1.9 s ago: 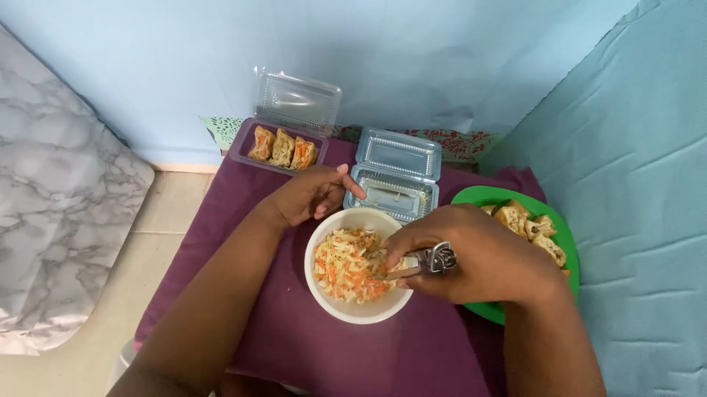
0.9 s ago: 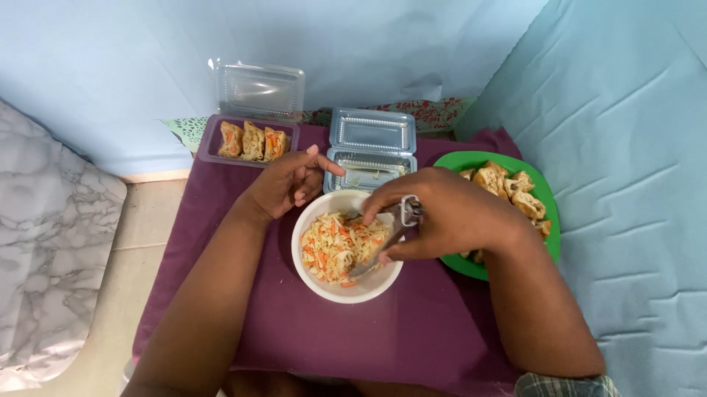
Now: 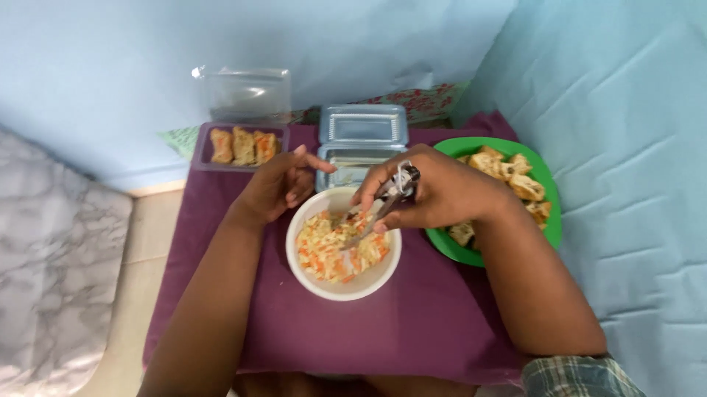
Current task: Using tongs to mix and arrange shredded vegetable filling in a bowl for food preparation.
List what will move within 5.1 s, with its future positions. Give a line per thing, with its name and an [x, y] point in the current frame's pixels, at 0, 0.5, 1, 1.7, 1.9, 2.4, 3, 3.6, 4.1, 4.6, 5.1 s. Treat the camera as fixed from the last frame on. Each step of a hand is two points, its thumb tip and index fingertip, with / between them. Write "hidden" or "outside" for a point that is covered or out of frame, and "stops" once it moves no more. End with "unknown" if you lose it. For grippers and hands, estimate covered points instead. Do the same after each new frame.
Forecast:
metal tongs: [380, 206] [372, 218] [374, 222] [372, 225] [368, 220] [396, 194] [391, 200] [357, 228] [384, 221] [408, 211] [401, 198]
right hand: [379, 233]/[367, 210] [373, 246]/[360, 215] [373, 251]/[357, 211] [371, 249]/[355, 210] [367, 243]/[360, 223] [392, 223]/[390, 193] [390, 232]/[395, 206] [354, 251]/[351, 240] [392, 244]/[373, 213] [414, 255]/[398, 208] [404, 233]/[396, 200]

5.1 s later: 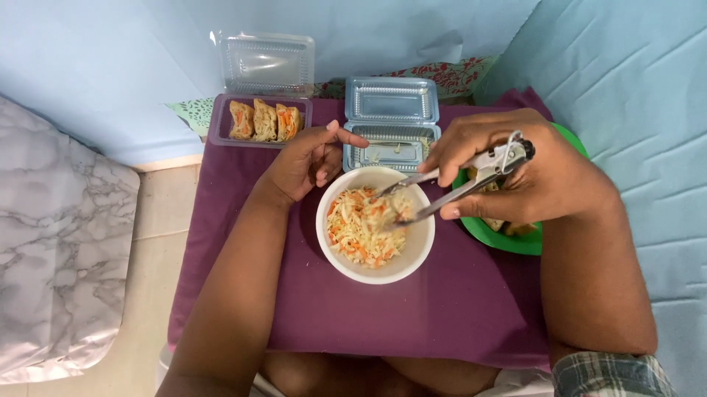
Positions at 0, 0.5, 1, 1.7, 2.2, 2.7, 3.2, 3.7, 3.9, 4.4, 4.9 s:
metal tongs: [453, 183] [436, 205] [438, 187] [456, 192] [452, 199] [445, 201] [442, 201] [442, 211] [444, 206] [434, 206] [429, 202]
right hand: [453, 220]/[450, 186] [427, 239]/[426, 167] [424, 211]/[444, 150] [434, 220]/[459, 151] [427, 220]/[441, 164] [422, 221]/[427, 185] [427, 222]/[429, 182] [422, 235]/[422, 176] [421, 224]/[425, 191] [419, 226]/[421, 189] [418, 234]/[425, 181]

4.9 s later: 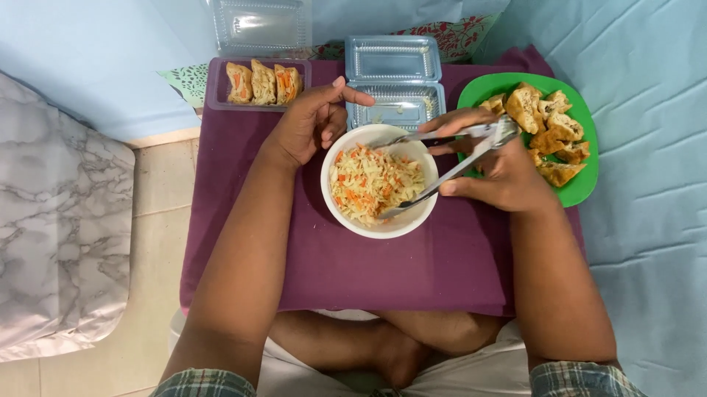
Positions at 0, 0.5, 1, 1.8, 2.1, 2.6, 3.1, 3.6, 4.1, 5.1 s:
metal tongs: [444, 158] [461, 152] [474, 140] [436, 167] [438, 162] [474, 144] [435, 166] [461, 149] [429, 167] [428, 167]
right hand: [434, 189]/[441, 137] [452, 162]/[473, 137] [474, 150]/[498, 124] [427, 201]/[428, 155] [428, 188]/[439, 157] [466, 166]/[494, 133] [426, 199]/[432, 156] [455, 171]/[482, 142] [422, 198]/[430, 157] [420, 190]/[435, 165]

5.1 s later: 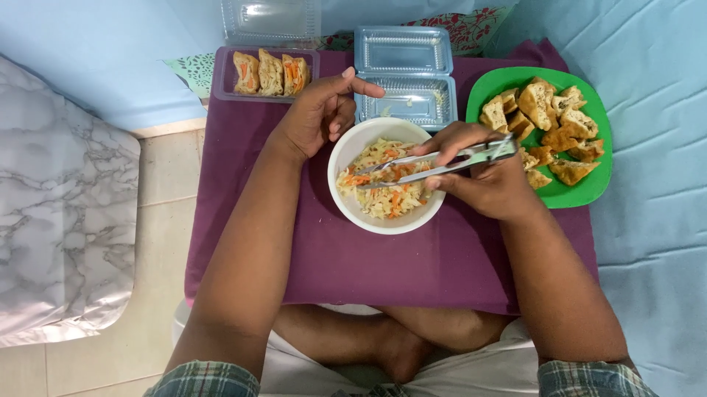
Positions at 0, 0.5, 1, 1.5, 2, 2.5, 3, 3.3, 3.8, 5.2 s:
metal tongs: [437, 164] [484, 150] [464, 153] [464, 159] [492, 154] [491, 152] [491, 149] [478, 158] [493, 150] [480, 142]
right hand: [428, 187]/[444, 163] [475, 189]/[490, 135] [452, 179]/[474, 154] [459, 191]/[469, 156] [484, 192]/[497, 145] [490, 181]/[510, 137] [482, 174]/[510, 148] [472, 186]/[484, 154] [482, 181]/[505, 140] [492, 161]/[512, 128]

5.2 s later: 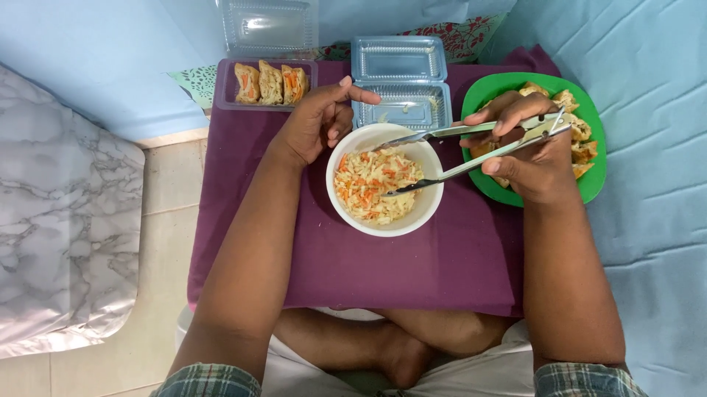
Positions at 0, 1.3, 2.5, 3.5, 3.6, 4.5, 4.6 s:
metal tongs: [473, 144] [446, 160] [447, 161] [477, 136] stops
right hand: [485, 163]/[503, 131] [443, 185]/[459, 159] [443, 182]/[463, 160] [493, 144]/[519, 122] [494, 142]/[518, 122] [492, 143]/[520, 125] [499, 143]/[520, 119]

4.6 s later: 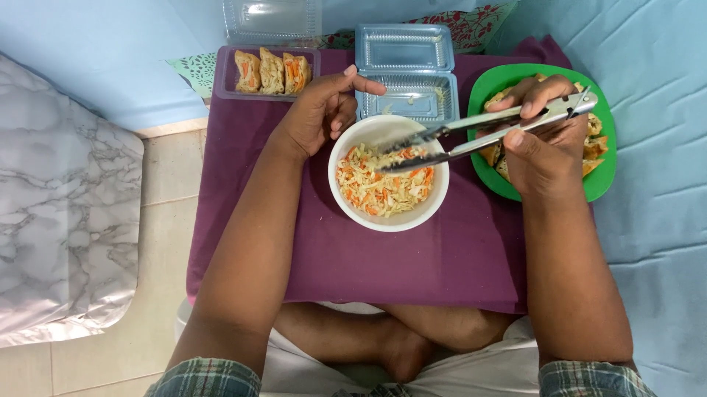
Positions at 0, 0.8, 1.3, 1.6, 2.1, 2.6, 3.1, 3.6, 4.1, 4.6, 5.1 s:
metal tongs: [486, 130] [484, 136] [474, 141] [479, 137] [476, 133] [476, 130] [472, 136] [442, 157] [499, 132] [457, 149] [475, 156]
right hand: [509, 137]/[531, 113] [492, 156]/[522, 125] [485, 170]/[502, 121] [486, 153]/[517, 129] [485, 158]/[509, 114] [490, 157]/[512, 108] [483, 162]/[504, 111] [441, 176]/[464, 151] [506, 146]/[539, 120] [455, 173]/[479, 138] [469, 186]/[489, 152]

